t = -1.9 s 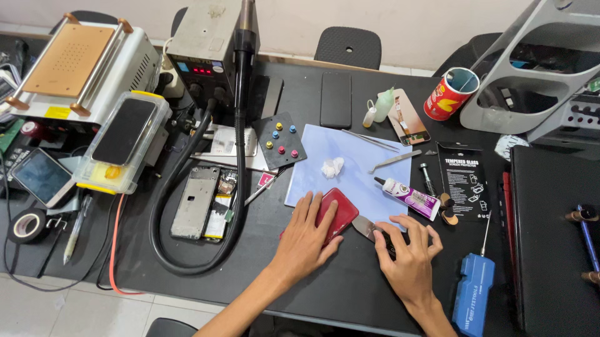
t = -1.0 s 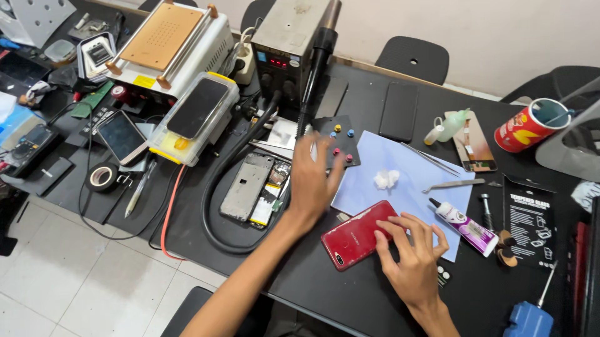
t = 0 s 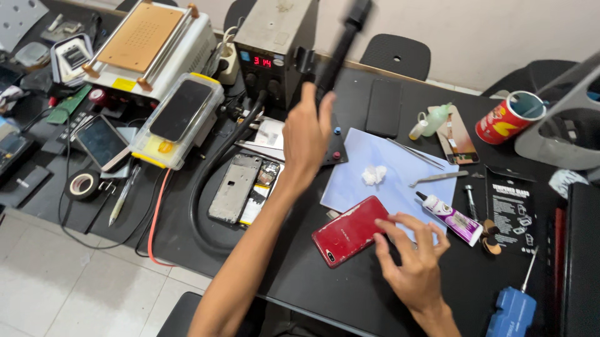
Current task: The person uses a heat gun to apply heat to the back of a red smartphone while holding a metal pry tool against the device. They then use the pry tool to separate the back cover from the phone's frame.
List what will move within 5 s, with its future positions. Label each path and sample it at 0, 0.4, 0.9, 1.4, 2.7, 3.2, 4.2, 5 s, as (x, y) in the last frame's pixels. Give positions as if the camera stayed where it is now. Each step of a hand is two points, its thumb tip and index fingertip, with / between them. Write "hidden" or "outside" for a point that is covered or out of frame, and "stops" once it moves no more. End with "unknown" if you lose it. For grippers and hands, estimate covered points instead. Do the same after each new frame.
black heat gun with hose: (339, 51) (428, 217) (455, 228) (417, 209) (383, 191) (405, 209) (377, 177) (392, 210)
metal pry tool with black handle: (393, 250) (393, 250) (393, 250) hidden (403, 253) stops
left hand: (330, 95)/(318, 95) (380, 234)/(374, 214) (455, 289)/(454, 276) (410, 200)/(405, 172) (393, 190)/(384, 171) (406, 222)/(402, 212) (384, 183)/(379, 176) (396, 224)/(395, 206)
right hand: (377, 239)/(380, 224) (419, 251)/(429, 218) (420, 227)/(441, 204) (393, 218)/(409, 181) (406, 263)/(406, 256) (404, 269)/(407, 262) stops

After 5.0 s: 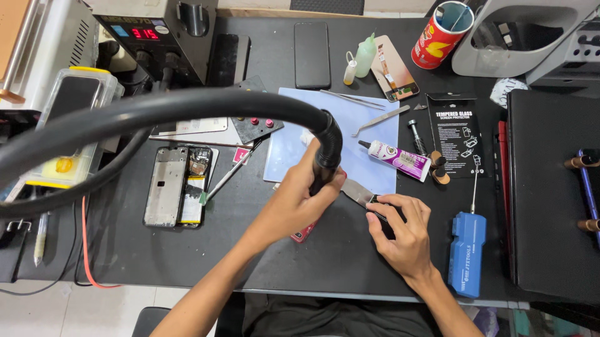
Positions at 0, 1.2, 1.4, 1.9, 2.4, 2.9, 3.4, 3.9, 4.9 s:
black heat gun with hose: (324, 170) (313, 165) (322, 167) (322, 160) (317, 159) (331, 171) (320, 157) (316, 163) (314, 158)
left hand: (342, 179)/(338, 161) (337, 173)/(329, 162) (341, 182)/(338, 166) (346, 169)/(336, 159) (341, 169)/(331, 163) (345, 194)/(349, 156) (342, 166)/(330, 155) (338, 173)/(331, 164) (336, 168)/(331, 151)

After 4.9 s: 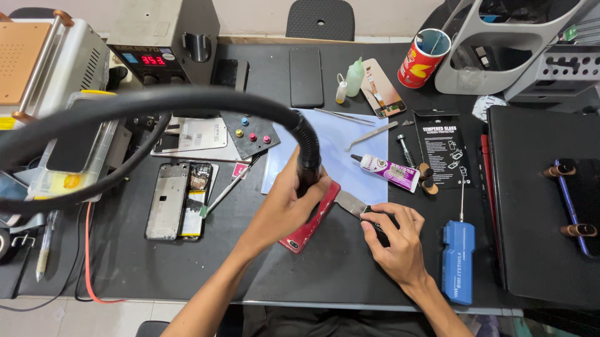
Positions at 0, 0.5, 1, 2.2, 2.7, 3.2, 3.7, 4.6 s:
black heat gun with hose: (308, 172) (311, 176) (309, 176) (310, 175) (314, 170) (322, 180) (314, 168) (318, 172)
left hand: (329, 181)/(325, 165) (334, 180)/(325, 176) (330, 180)/(326, 163) (329, 185)/(327, 169) (337, 179)/(326, 171) (339, 191)/(338, 167) (336, 176)/(325, 168) (339, 181)/(330, 174)

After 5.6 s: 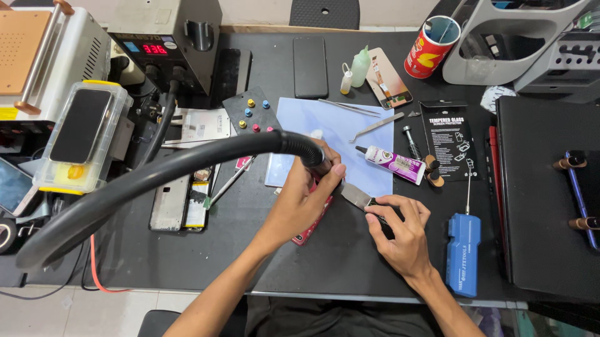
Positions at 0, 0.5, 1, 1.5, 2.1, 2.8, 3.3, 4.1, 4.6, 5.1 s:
black heat gun with hose: (320, 164) (321, 170) (330, 171) (334, 175) (322, 168) (320, 163) (325, 170) (325, 169) (323, 165) (332, 171)
left hand: (343, 171)/(331, 168) (342, 175)/(337, 160) (352, 181)/(336, 179) (350, 189)/(344, 175) (343, 174)/(333, 168) (343, 172)/(332, 169) (342, 181)/(341, 164) (342, 178)/(338, 166) (346, 174)/(334, 169) (346, 183)/(339, 173)

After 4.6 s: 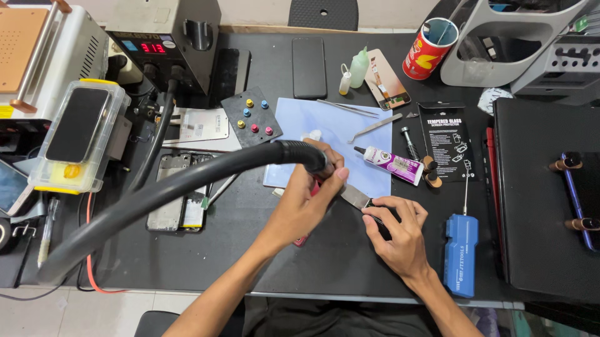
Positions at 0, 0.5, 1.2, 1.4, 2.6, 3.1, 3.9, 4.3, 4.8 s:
black heat gun with hose: (322, 166) (330, 172) (321, 169) (336, 178) (335, 175) (322, 166) (316, 161) (326, 174) (318, 162)
left hand: (345, 174)/(333, 169) (345, 183)/(338, 173) (344, 173)/(335, 167) (346, 193)/(336, 183) (352, 191)/(343, 180) (347, 176)/(334, 170) (340, 171)/(328, 163) (342, 187)/(341, 163) (341, 170)/(330, 163)

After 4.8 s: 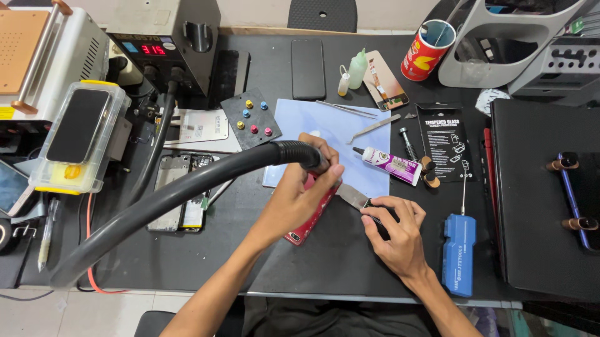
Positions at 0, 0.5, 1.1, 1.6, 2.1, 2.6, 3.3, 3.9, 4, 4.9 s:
black heat gun with hose: (317, 162) (327, 171) (321, 168) (326, 171) (318, 162) (334, 177) (327, 172) (323, 163) stops
left hand: (340, 171)/(329, 163) (343, 181)/(337, 167) (344, 173)/(333, 165) (348, 178)/(338, 165) (344, 172)/(331, 167) (352, 189)/(343, 178) (347, 183)/(341, 161) (345, 173)/(332, 169) stops

